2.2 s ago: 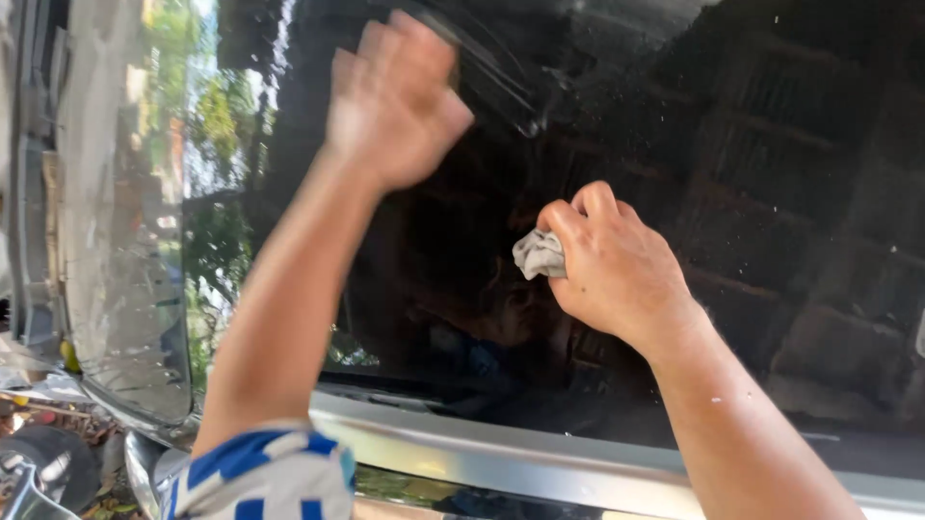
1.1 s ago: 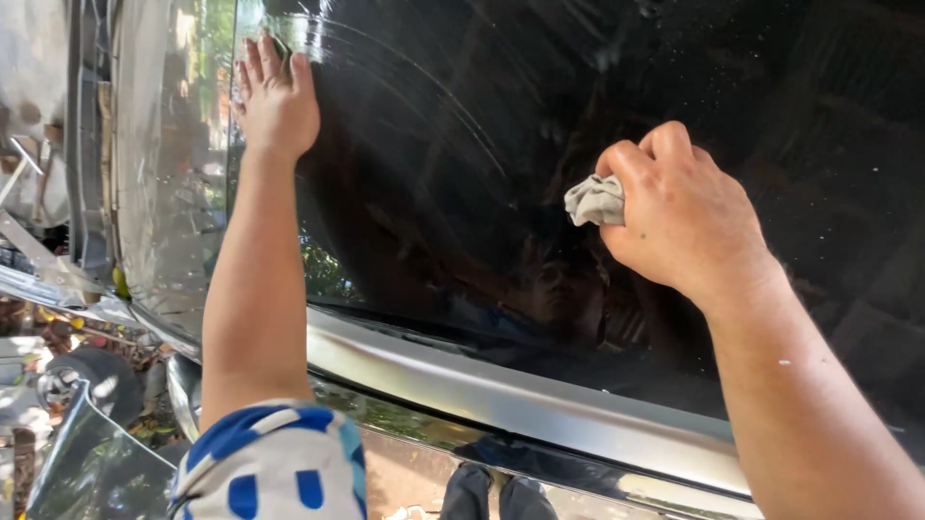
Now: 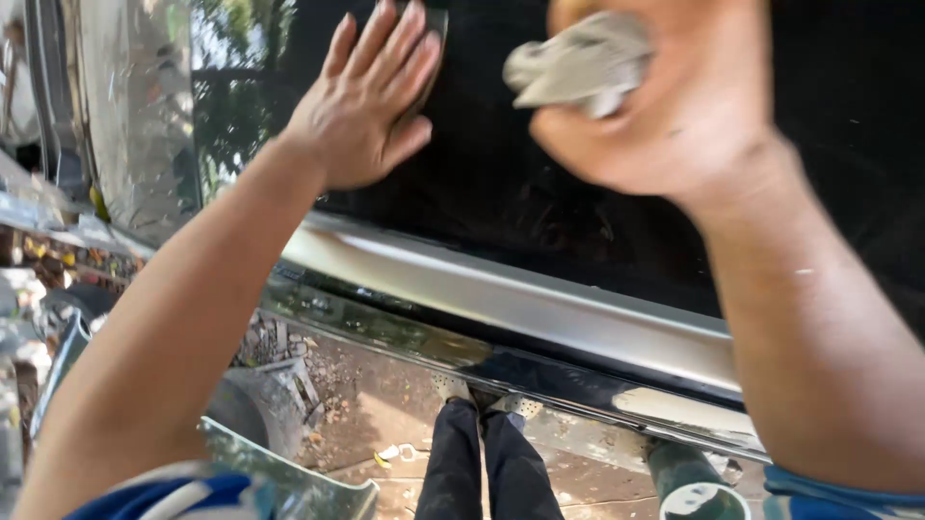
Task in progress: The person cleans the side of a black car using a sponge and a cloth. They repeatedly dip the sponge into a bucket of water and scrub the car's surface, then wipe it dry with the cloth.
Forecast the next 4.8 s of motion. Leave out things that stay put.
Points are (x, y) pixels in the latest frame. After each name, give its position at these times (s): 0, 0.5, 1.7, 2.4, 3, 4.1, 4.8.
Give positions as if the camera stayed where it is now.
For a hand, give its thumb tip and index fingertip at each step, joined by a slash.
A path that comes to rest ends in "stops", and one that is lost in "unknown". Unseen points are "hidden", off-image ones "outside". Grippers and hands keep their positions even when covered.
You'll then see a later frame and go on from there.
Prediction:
beige cloth rag: (581, 64) (505, 127) (609, 54) (736, 35) stops
dark gray sanding sheet: (422, 61) (392, 146) (523, 168) (523, 168) (582, 45) (401, 198) (356, 204)
left hand: (445, 131)/(457, 50) (414, 220)/(447, 161) (460, 230)/(455, 141) (325, 293)/(304, 302) (339, 303)/(315, 312) stops
right hand: (561, 98)/(576, 69) (515, 149)/(526, 102) (629, 80)/(641, 31) (531, 139)/(538, 62) (549, 101)/(560, 48) (404, 234)/(372, 186) (355, 241)/(323, 194)

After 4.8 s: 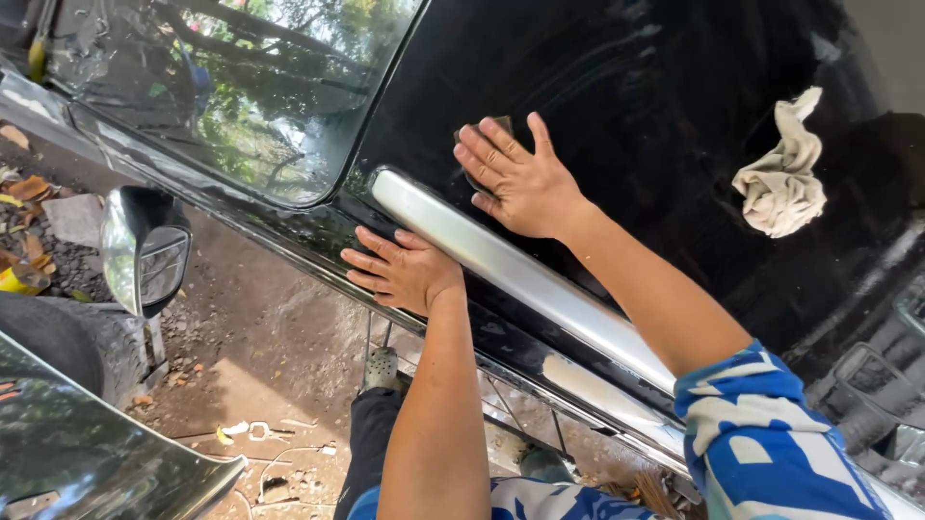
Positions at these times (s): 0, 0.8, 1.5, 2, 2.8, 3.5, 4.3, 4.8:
dark gray sanding sheet: (487, 149) (522, 196) (548, 217) (618, 270) (633, 215) (619, 142) (490, 104) (579, 75)
right hand: (487, 178)/(478, 124) (531, 223)/(518, 176) (550, 262)/(521, 227) (607, 303)/(584, 268) (599, 265)/(615, 213) (567, 188)/(610, 137) (472, 136)/(493, 81) (537, 116)/(574, 72)

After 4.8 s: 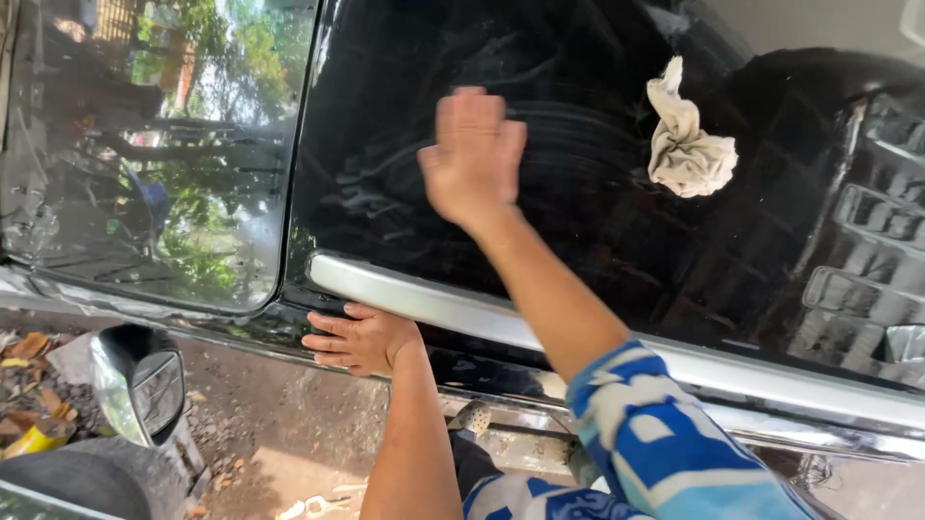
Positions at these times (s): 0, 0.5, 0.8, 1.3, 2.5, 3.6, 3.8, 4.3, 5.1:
dark gray sanding sheet: (468, 104) (420, 118) (389, 127) hidden (307, 187) (386, 28) (616, 80) (471, 138) (571, 211)
left hand: (345, 304)/(307, 316) (341, 304)/(305, 316) (341, 308)/(305, 319) (345, 307)/(309, 317) (341, 303)/(306, 313) (341, 303)/(306, 312) (336, 302)/(300, 311) (332, 308)/(295, 320) (324, 306)/(284, 318)
right hand: (437, 155)/(458, 105) (560, 101)/(587, 67) (379, 169)/(379, 116) (370, 174)/(367, 123) (319, 225)/(289, 186) (379, 88)/(374, 41) (577, 76)/(599, 41) (465, 183)/(475, 126) (530, 267)/(531, 214)

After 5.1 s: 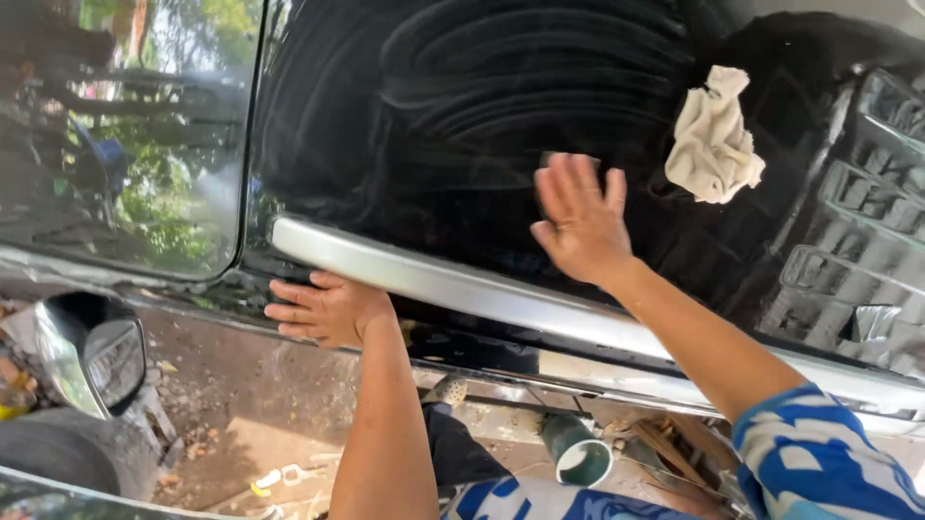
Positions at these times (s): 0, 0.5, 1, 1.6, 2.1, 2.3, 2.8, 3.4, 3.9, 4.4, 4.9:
dark gray sanding sheet: (568, 169) (513, 226) (369, 199) (345, 198) (534, 266) (361, 174) (617, 177) (669, 192) (660, 278) (618, 391) (672, 336)
left hand: (313, 273)/(272, 286) (308, 270)/(266, 280) (301, 272)/(261, 282) (290, 273)/(249, 285) (289, 276)/(247, 286) (289, 275)/(247, 286) (288, 270)/(247, 279) (285, 272)/(243, 277) (280, 279)/(240, 280) (305, 261)/(258, 260) (296, 264)/(251, 265)
right hand: (526, 230)/(526, 173) (511, 273)/(481, 244) (422, 234)/(366, 234) (394, 234)/(346, 234) (560, 288)/(506, 281) (377, 237)/(348, 193) (558, 231)/(579, 173) (610, 217)/(648, 174) (634, 306)/(641, 257) (603, 396)/(635, 361) (612, 344)/(633, 336)

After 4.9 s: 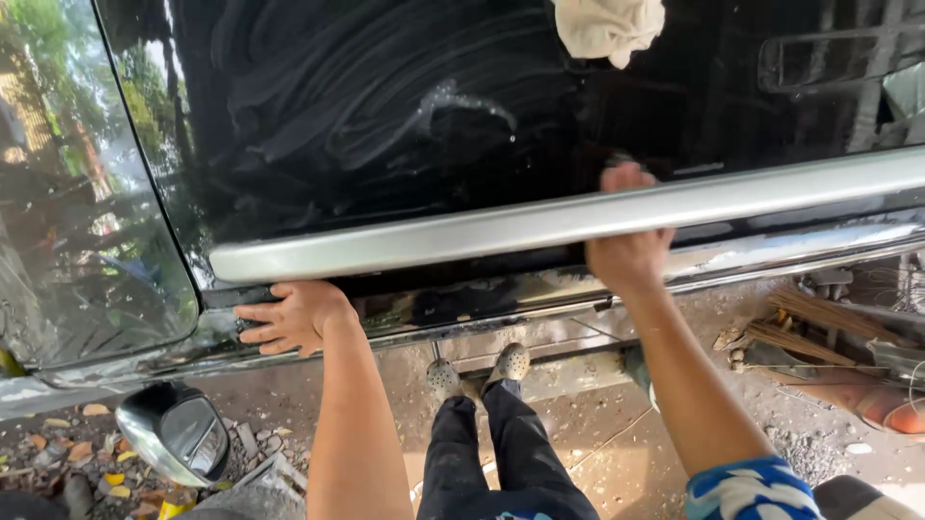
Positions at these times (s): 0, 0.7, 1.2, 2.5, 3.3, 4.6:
dark gray sanding sheet: (623, 166) (495, 160) (539, 146) (493, 167) (535, 159) (571, 147)
left hand: (271, 289)/(237, 309) (269, 288)/(235, 306) (267, 293)/(234, 314) (247, 296)/(214, 315) (233, 299)/(196, 319) (236, 309)/(201, 328)
right hand: (572, 206)/(590, 189) (504, 212)/(507, 169) (530, 201)/(534, 164) (494, 220)/(474, 175) (537, 210)/(528, 172) (562, 203)/(563, 163)

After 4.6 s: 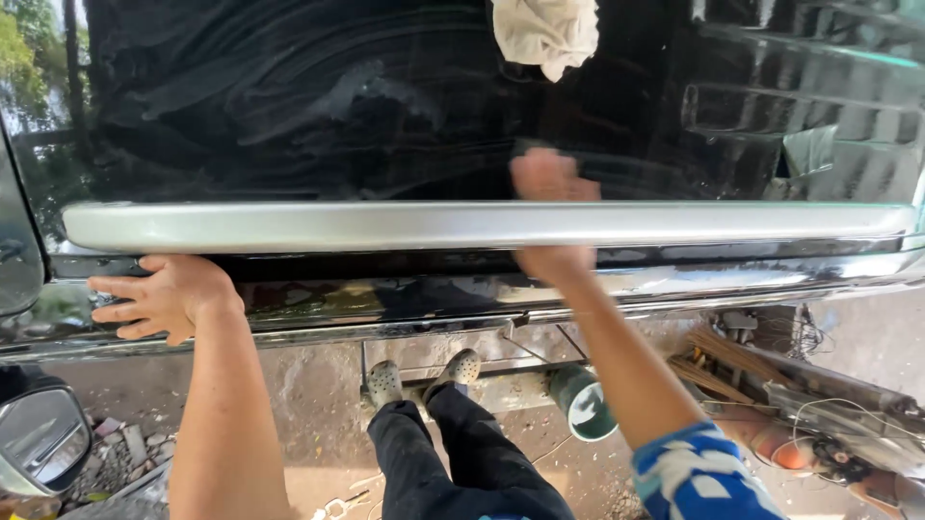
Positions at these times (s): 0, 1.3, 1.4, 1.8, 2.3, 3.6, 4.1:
dark gray sanding sheet: (536, 153) (589, 183) (593, 185) (537, 196) (321, 158) (284, 144) (517, 135)
left hand: (141, 264)/(93, 280) (322, 227)/(257, 252) (320, 226)/(251, 256) (302, 241)/(236, 268) (312, 247)/(237, 273) (312, 239)/(237, 264) (312, 243)/(232, 268)
right hand: (520, 209)/(526, 168) (498, 225)/(495, 180) (561, 235)/(566, 194) (552, 232)/(515, 178) (370, 219)/(311, 199) (340, 212)/(283, 188) (509, 193)/(487, 139)

